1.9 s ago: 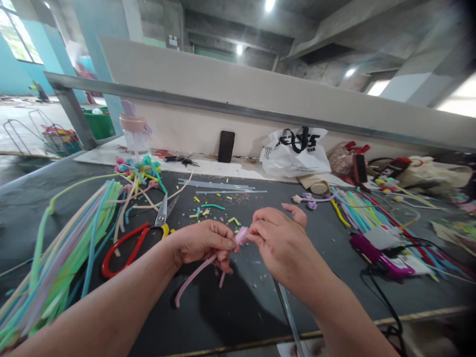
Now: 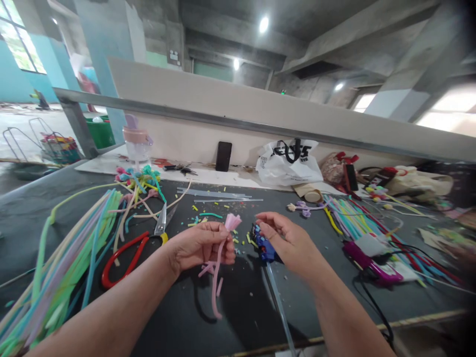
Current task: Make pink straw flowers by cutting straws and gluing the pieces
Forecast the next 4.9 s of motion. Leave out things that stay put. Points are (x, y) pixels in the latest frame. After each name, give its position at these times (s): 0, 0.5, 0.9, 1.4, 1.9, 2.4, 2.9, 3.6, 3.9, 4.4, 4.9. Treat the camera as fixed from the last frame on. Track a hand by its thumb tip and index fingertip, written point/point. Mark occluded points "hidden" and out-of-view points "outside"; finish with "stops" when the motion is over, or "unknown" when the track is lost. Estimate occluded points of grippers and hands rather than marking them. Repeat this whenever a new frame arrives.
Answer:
pink straw flower with stem: (231, 223) (228, 219) (230, 221) (229, 220) (229, 221) (230, 222) (228, 219) (214, 210) (217, 213) (231, 227) (234, 229)
blue hot glue gun: (265, 247) (269, 248) (281, 229) (274, 261) (272, 262) (272, 262) (275, 238) (268, 249) stops
short pink straw piece: hidden hidden hidden hidden hidden hidden hidden (228, 252) (232, 247) (239, 240) (246, 232)
left hand: (229, 234)/(229, 239) (229, 232)/(225, 237) (229, 234)/(228, 237) (231, 233)/(229, 235) (231, 234)/(228, 237) (231, 234)/(229, 237) (228, 233)/(228, 235) (215, 224)/(216, 226) (216, 226)/(216, 230) (227, 238)/(226, 243) (230, 241)/(228, 244)
right hand: (263, 225)/(258, 219) (289, 262)/(271, 239) (280, 241)/(278, 235) (267, 264)/(265, 257) (264, 265)/(267, 263) (265, 266)/(268, 262) (273, 244)/(274, 243) (245, 254)/(240, 257) (218, 268)/(214, 269) (225, 255)/(223, 258) (253, 232)/(253, 235)

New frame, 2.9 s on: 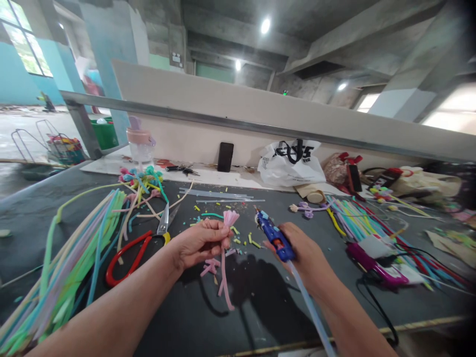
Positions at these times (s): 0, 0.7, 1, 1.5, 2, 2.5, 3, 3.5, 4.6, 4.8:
pink straw flower with stem: (229, 219) (216, 210) (218, 213) (232, 226) (235, 229) (237, 237) (238, 245) (240, 246) (236, 223) (241, 228)
blue hot glue gun: (276, 238) (269, 249) stops
short pink straw piece: hidden (229, 252) (233, 247) (240, 240) (247, 232) (242, 239) (242, 247) hidden hidden hidden
left hand: (229, 233)/(230, 235) (216, 224)/(217, 225) (217, 226)/(217, 230) (228, 238)/(228, 243) (231, 240)/(229, 244) (235, 248)/(232, 251) (237, 258)/(235, 259) (237, 258)/(236, 260) (238, 238)/(232, 242) (242, 243)/(236, 246)
right hand: (274, 244)/(275, 243) (246, 254)/(242, 257) (219, 267)/(216, 269) (226, 255)/(224, 257) (254, 232)/(254, 235) (247, 239)/(247, 244) (249, 244)/(247, 247) (251, 244)/(249, 241) (259, 226)/(252, 216) (259, 226)/(248, 216)

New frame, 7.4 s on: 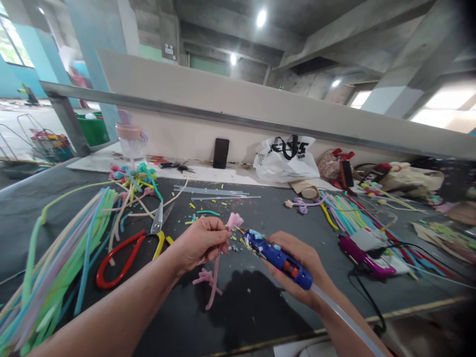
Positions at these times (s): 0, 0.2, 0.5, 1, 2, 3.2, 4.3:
pink straw flower with stem: (234, 222) (234, 221) (235, 222) (234, 222) (227, 215) (239, 242) (245, 260)
blue hot glue gun: (279, 259) (280, 259) (277, 258) (275, 256) (280, 251) (300, 254) (300, 254)
short pink straw piece: hidden hidden hidden hidden (227, 251) (256, 251) (250, 261)
left hand: (233, 233)/(225, 238) (233, 231)/(224, 239) (233, 233)/(226, 240) (234, 233)/(226, 240) (224, 226)/(221, 233) (232, 251)/(227, 254) (238, 271)/(235, 272)
right hand: (271, 263)/(269, 257) (271, 262)/(269, 258) (270, 261)/(275, 262) (269, 261)/(277, 264) (294, 263)/(285, 246) (263, 254)/(261, 258) (265, 263)/(247, 267)

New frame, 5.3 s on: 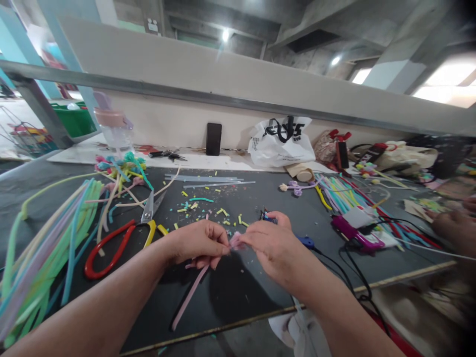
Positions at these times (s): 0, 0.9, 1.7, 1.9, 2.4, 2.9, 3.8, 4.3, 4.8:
pink straw flower with stem: (236, 241) (238, 226) (239, 220) (239, 220) (240, 220) (245, 213) (238, 214) (240, 221) (241, 222)
left hand: (232, 251)/(227, 254) (234, 236)/(234, 240) (232, 219)/(227, 220) (233, 221)/(227, 222) (236, 223)/(231, 225) (239, 224)/(236, 225) (238, 218)/(234, 229) (240, 222)/(234, 240) (239, 224)/(236, 240)
right hand: (256, 243)/(238, 248) (236, 236)/(232, 236) (236, 227)/(230, 223) (234, 227)/(228, 221) (236, 228)/(230, 225) (244, 221)/(239, 219) (243, 223)/(240, 206) (244, 226)/(241, 212) (244, 225)/(242, 210)

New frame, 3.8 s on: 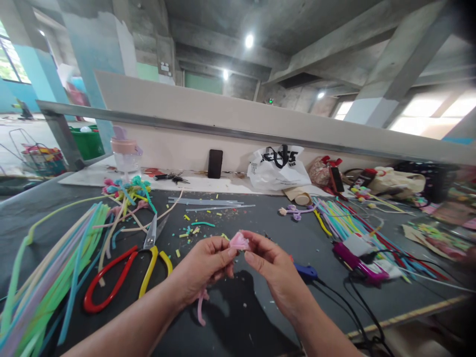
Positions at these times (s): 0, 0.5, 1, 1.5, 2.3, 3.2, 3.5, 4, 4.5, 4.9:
pink straw flower with stem: (239, 243) (242, 250) (242, 251) (247, 256) (251, 256) (252, 253) (251, 255) (248, 255) (248, 248) (247, 247)
left hand: (239, 247)/(235, 259) (241, 252)/(236, 270) (241, 253)/(237, 270) (242, 264)/(241, 268) (240, 263)/(246, 266) (241, 263)/(246, 262) (238, 263)/(243, 265) (242, 257)/(240, 257) (242, 251)/(238, 253) (242, 251)/(236, 250)
right hand: (245, 253)/(241, 234) (245, 256)/(241, 240) (246, 255)/(243, 238) (244, 258)/(244, 253) (245, 257)/(245, 252) (242, 254)/(246, 254) (242, 256)/(248, 257) (279, 233)/(252, 233) (243, 260)/(243, 247) (241, 255)/(240, 250)

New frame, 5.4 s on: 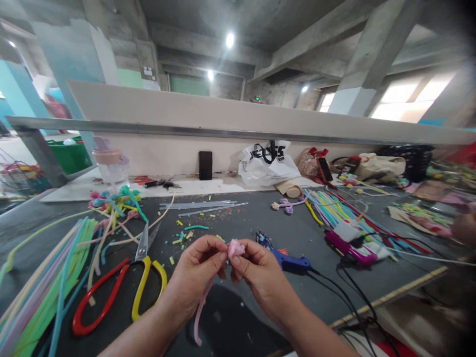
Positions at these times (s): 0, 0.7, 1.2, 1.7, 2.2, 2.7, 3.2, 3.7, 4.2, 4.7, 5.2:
pink straw flower with stem: (235, 249) (236, 253) (234, 255) (229, 241) (225, 238) (226, 239) (231, 241) stops
right hand: (229, 256)/(229, 255) (231, 261)/(229, 254) (230, 265)/(229, 259) (236, 259)/(228, 239) (252, 231)/(260, 255) (237, 246)/(227, 243) (230, 253)/(220, 252) (231, 251)/(223, 239) (228, 253)/(221, 246) (229, 253)/(223, 249) (233, 253)/(225, 245)

